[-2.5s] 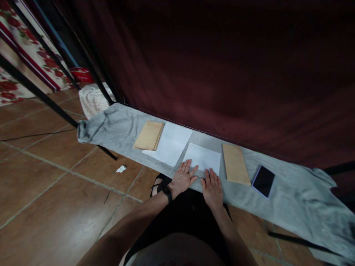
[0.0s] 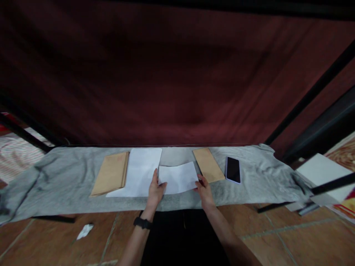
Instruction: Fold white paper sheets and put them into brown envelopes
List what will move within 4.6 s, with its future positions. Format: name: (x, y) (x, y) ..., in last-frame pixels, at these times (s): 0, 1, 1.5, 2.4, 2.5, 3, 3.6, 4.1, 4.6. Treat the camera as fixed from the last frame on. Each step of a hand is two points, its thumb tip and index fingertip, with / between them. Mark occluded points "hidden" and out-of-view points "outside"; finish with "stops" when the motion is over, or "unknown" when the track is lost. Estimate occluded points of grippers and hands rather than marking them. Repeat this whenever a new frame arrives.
right hand: (196, 181)/(196, 176) (184, 191)/(181, 181) (189, 192)/(190, 180) (183, 181)/(182, 172) (184, 181)/(182, 172) (182, 179)/(182, 171) (182, 176)/(183, 168) (185, 181)/(188, 172) (185, 187)/(186, 177)

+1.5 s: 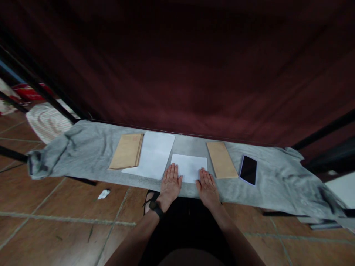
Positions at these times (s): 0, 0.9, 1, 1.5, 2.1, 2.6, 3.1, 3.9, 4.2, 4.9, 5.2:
left hand: (181, 177)/(177, 166) (188, 172)/(186, 162) (192, 170)/(191, 160) (185, 167)/(185, 157) (184, 165)/(183, 157) (184, 166)/(182, 156) (182, 169)/(180, 159) (185, 190)/(184, 175) (185, 192)/(185, 177) (184, 190)/(186, 177) (183, 189)/(181, 175)
right hand: (198, 182)/(200, 171) (193, 171)/(193, 162) (194, 171)/(193, 162) (193, 169)/(193, 161) (192, 166)/(195, 158) (195, 172)/(199, 163) (194, 177)/(197, 167) (195, 179)/(198, 168) (198, 182)/(201, 170) (194, 190)/(196, 178) (199, 191)/(202, 178)

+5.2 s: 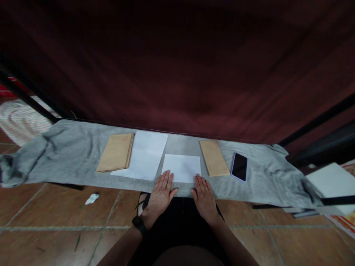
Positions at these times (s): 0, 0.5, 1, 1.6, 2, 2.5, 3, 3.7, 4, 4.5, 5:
left hand: (176, 189)/(174, 175) (185, 176)/(181, 165) (181, 165)/(182, 158) (178, 165)/(177, 156) (176, 167)/(172, 157) (173, 177)/(168, 166) (179, 188)/(178, 174) (178, 196)/(179, 179) (178, 196)/(179, 179) (177, 194)/(179, 179) (176, 192)/(178, 178)
right hand: (193, 190)/(195, 178) (193, 190)/(195, 178) (188, 167)/(187, 160) (186, 165)/(189, 157) (189, 166)/(193, 158) (189, 167)/(193, 158) (184, 175)/(185, 165) (193, 192)/(195, 178) (195, 194)/(198, 180) (193, 174)/(192, 166) (177, 159)/(176, 155)

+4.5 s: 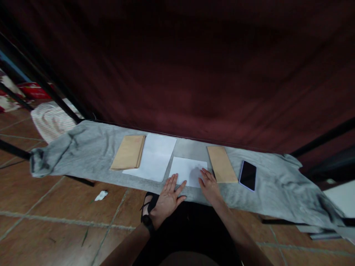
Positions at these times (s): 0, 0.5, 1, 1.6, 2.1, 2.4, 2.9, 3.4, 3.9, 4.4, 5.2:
folded white paper sheet: (189, 172) (189, 173) (185, 153) (192, 172) (190, 180) (191, 176) (192, 175) (191, 176) (192, 175) (192, 172) (193, 168)
left hand: (184, 197)/(186, 182) (182, 195)/(186, 182) (179, 180)/(179, 166) (176, 189)/(181, 178) (175, 195)/(184, 187) (178, 194)/(188, 185) (200, 184)/(203, 174) (189, 168)/(189, 161) (174, 190)/(182, 183) (180, 175)/(180, 177) (182, 164)/(181, 164)
right hand: (200, 179)/(199, 171) (185, 163)/(184, 158) (192, 147)/(191, 147) (203, 181)/(202, 180) (205, 193)/(196, 185) (210, 198)/(197, 185) (203, 197)/(195, 184) (202, 196)/(196, 184) (204, 192)/(199, 188) (206, 179)/(204, 177) (205, 171)/(207, 165)

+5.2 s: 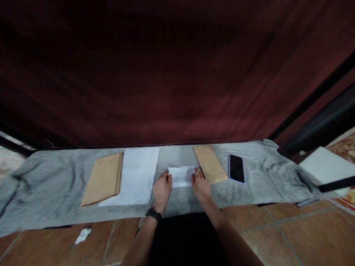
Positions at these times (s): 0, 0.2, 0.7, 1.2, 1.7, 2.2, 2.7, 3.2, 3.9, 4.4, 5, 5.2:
left hand: (169, 176)/(168, 176) (169, 176)/(168, 176) (170, 176)/(169, 176) (169, 176)/(168, 176) (185, 181)/(183, 172) (178, 180)/(173, 170) (178, 180)/(173, 170) (183, 191)/(181, 179) (179, 190)/(177, 178) (181, 181)/(183, 170) (177, 178)/(173, 167) (178, 177)/(173, 167)
right hand: (194, 176)/(195, 170) (194, 176)/(195, 170) (184, 181)/(184, 171) (183, 182)/(184, 171) (186, 182)/(184, 172) (189, 181)/(190, 171) (185, 189)/(186, 176) (191, 191)/(191, 178) (191, 197)/(191, 182) (187, 183)/(185, 174) unknown

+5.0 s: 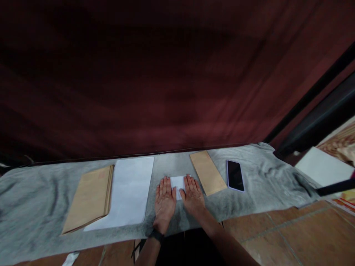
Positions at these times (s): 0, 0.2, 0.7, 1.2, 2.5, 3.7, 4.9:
folded white paper sheet: (177, 188) (178, 188) (177, 188) (178, 189) (182, 176) (178, 195) (178, 197)
left hand: (174, 190)/(169, 178) (175, 190)/(169, 178) (176, 203)/(173, 189) (175, 204)/(172, 190) (171, 180)/(174, 179) (179, 199)/(179, 186) (173, 206)/(168, 192)

